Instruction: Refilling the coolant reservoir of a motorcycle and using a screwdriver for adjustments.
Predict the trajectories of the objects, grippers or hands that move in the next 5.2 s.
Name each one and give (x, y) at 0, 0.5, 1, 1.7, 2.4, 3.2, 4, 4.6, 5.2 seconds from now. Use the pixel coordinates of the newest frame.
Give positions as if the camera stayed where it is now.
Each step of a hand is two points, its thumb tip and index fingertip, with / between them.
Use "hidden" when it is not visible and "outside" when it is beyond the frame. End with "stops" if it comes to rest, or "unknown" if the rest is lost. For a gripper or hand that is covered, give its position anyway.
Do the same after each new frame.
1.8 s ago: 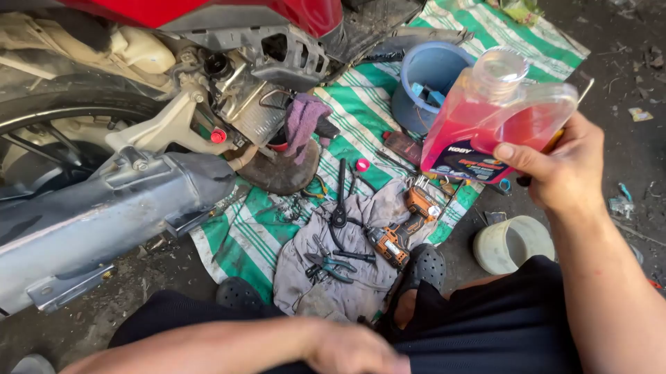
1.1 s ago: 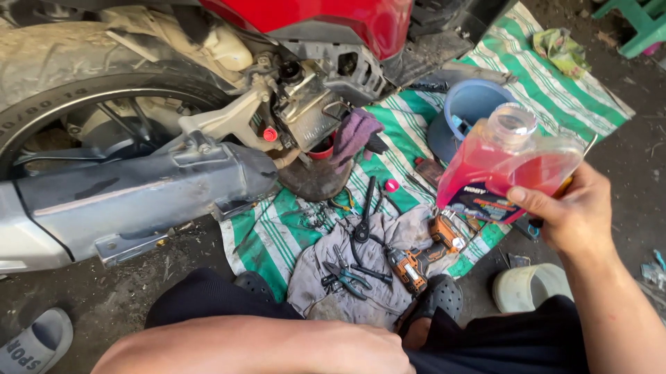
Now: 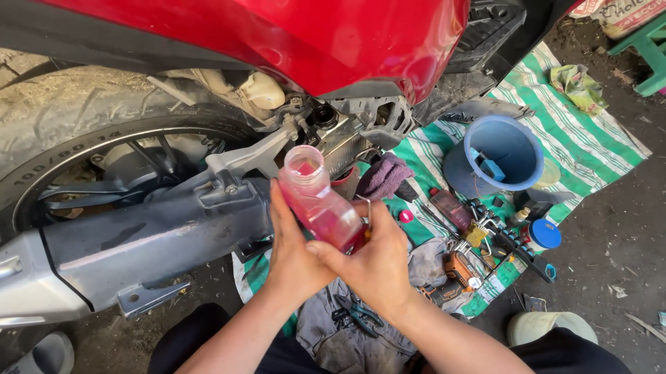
clear bottle of pink coolant: (321, 208) (309, 215) (317, 222) (289, 188) (286, 179) (266, 147) (279, 147) stops
hook-tipped screwdriver with orange handle: (368, 230) (371, 224) (360, 229) (338, 219) (328, 205) hidden (526, 192) (529, 189) (531, 186)
left hand: (353, 252)/(276, 189) (339, 280)/(285, 175) (329, 299)/(319, 194) (311, 240)/(276, 205) (314, 228)/(262, 188) (284, 183)/(244, 151) (277, 185)/(253, 147) (273, 184)/(252, 144) (273, 184)/(255, 138)
right hand: (314, 248)/(354, 215) (359, 240)/(343, 194) (334, 259)/(332, 202) (307, 217)/(318, 184) (299, 206)/(306, 190) (439, 215)/(438, 210) (530, 205)/(518, 207) (533, 204)/(520, 205) (536, 202)/(525, 204)

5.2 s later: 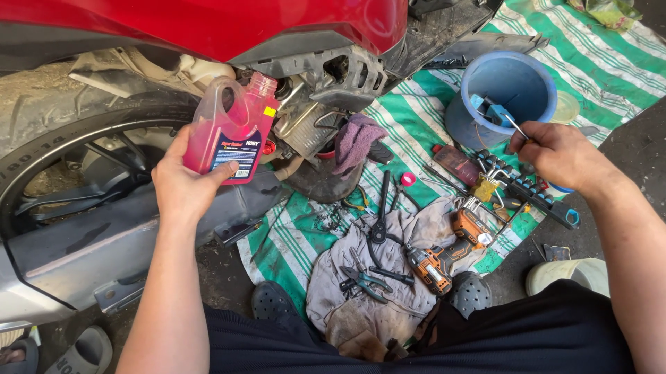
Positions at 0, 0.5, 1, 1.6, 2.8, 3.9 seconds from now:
hook-tipped screwdriver with orange handle: (524, 136) (506, 168) (502, 166) stops
right hand: (531, 154)/(519, 158) (508, 177)/(507, 180) (502, 177)/(507, 181) stops

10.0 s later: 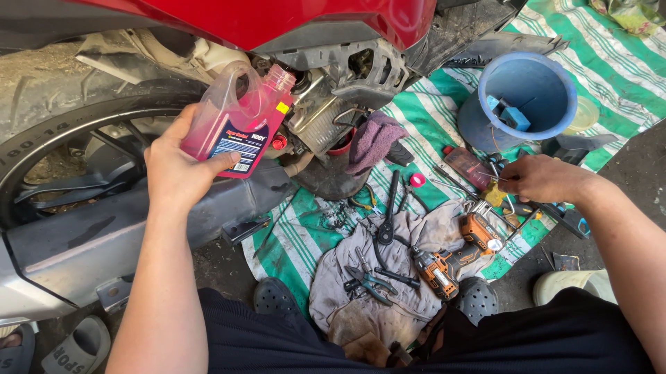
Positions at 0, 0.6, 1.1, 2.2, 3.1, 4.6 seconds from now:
clear bottle of pink coolant: (236, 121) (236, 120) (238, 120) (238, 120) (259, 125) (256, 124)
left hand: (231, 163)/(205, 108) (230, 164)/(207, 108) (231, 164)/(208, 108) (231, 164)/(205, 107) (262, 170)/(230, 137) (257, 169)/(226, 129)

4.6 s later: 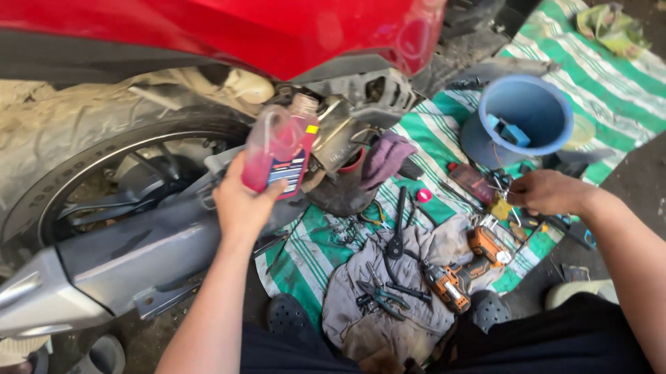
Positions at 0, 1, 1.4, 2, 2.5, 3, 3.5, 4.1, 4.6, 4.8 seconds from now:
clear bottle of pink coolant: (280, 149) (265, 149) (266, 149) (268, 149) (267, 147) stops
left hand: (281, 189)/(253, 153) (261, 185)/(239, 143) (261, 186)/(238, 142) (263, 185)/(241, 141) (262, 184)/(239, 140) (260, 183)/(234, 139) (260, 184)/(235, 138) stops

